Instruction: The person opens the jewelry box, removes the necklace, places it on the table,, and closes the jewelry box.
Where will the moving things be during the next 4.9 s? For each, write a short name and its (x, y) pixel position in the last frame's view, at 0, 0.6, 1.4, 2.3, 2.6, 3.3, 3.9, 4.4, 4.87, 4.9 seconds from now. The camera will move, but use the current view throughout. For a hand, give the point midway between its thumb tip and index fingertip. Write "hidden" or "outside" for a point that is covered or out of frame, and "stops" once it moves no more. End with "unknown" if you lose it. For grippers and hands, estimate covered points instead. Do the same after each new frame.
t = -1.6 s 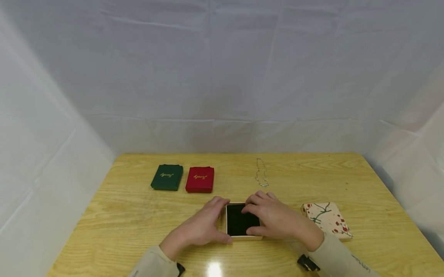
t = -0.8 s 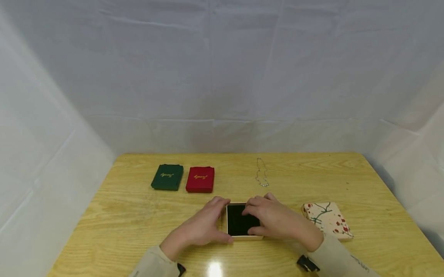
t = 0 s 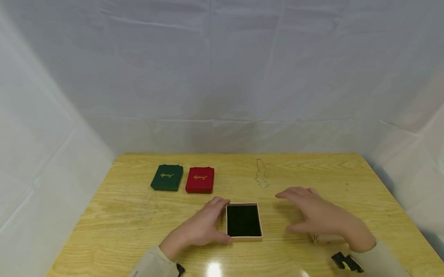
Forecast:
floral box lid: (327, 235) (325, 221) (317, 216) (271, 209) (256, 211) (245, 215) (244, 216) (243, 218) stops
cream box base with black lining: (243, 221) (243, 221) (245, 221) (245, 222) (242, 230) (243, 234) (242, 236) (242, 237) stops
right hand: (272, 209) (305, 218) (301, 213) (259, 204) (246, 206) (234, 212) (234, 213) (235, 215) stops

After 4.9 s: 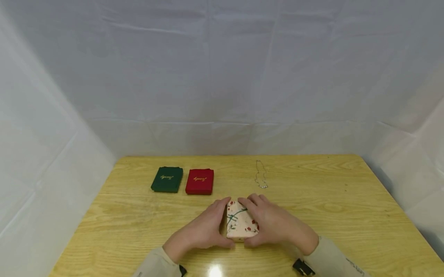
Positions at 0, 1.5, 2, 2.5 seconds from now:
floral box lid: (243, 219) (245, 221) (246, 216) (244, 192)
cream box base with black lining: (241, 240) (245, 241) (246, 236) (245, 209)
left hand: (228, 216) (228, 218) (225, 212) (217, 211)
right hand: (235, 217) (246, 219) (247, 214) (245, 192)

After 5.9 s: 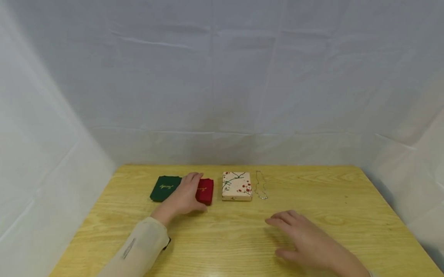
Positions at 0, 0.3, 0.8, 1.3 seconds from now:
right hand: (263, 232) (265, 234) (264, 233) (258, 222)

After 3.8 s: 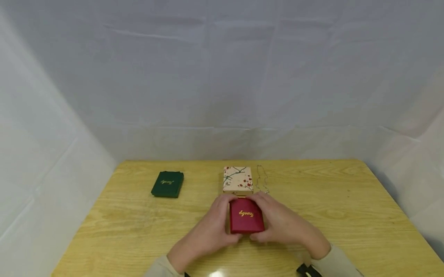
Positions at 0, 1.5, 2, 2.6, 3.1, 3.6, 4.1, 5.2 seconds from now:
red box lid: (246, 215) (247, 215) (246, 216) (246, 215) (246, 215) (245, 215) (245, 215) (256, 210)
red box base: hidden hidden hidden (239, 228) (238, 227) (228, 216) (228, 216) (238, 218)

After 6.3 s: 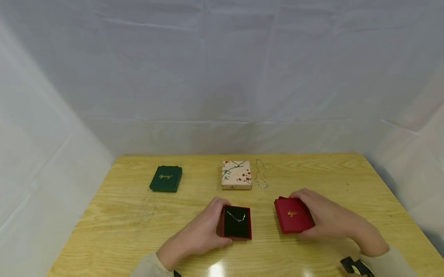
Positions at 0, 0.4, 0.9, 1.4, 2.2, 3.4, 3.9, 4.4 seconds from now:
red box lid: (294, 215) (303, 219) (310, 224) (313, 226) stops
red box base: (237, 224) (238, 224) (241, 227) (241, 228) (239, 234) stops
silver beaded necklace: (237, 218) (238, 219) (241, 222) (242, 224) stops
left hand: (226, 219) (227, 221) (229, 224) stops
right hand: (284, 214) (293, 219) (300, 224) (303, 227) (276, 214) (247, 221) (247, 219) (243, 216)

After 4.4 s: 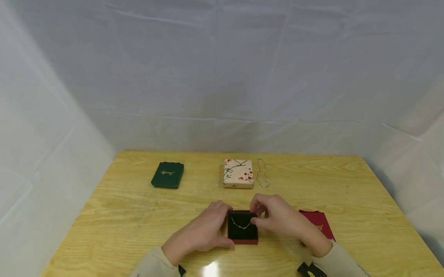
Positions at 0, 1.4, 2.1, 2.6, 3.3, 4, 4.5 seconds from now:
black foam necklace insert: (243, 226) (242, 213) (242, 212) (242, 212) (244, 215) (243, 214) (246, 218)
silver beaded necklace: (242, 225) (243, 210) (241, 208) (240, 207) (241, 203) (239, 197) (235, 198)
left hand: (228, 224) (231, 208) (231, 206) (232, 206) (234, 208) (233, 207) (236, 211)
right hand: (244, 215) (248, 196) (239, 210) (239, 212) (240, 201) (236, 193) (229, 192)

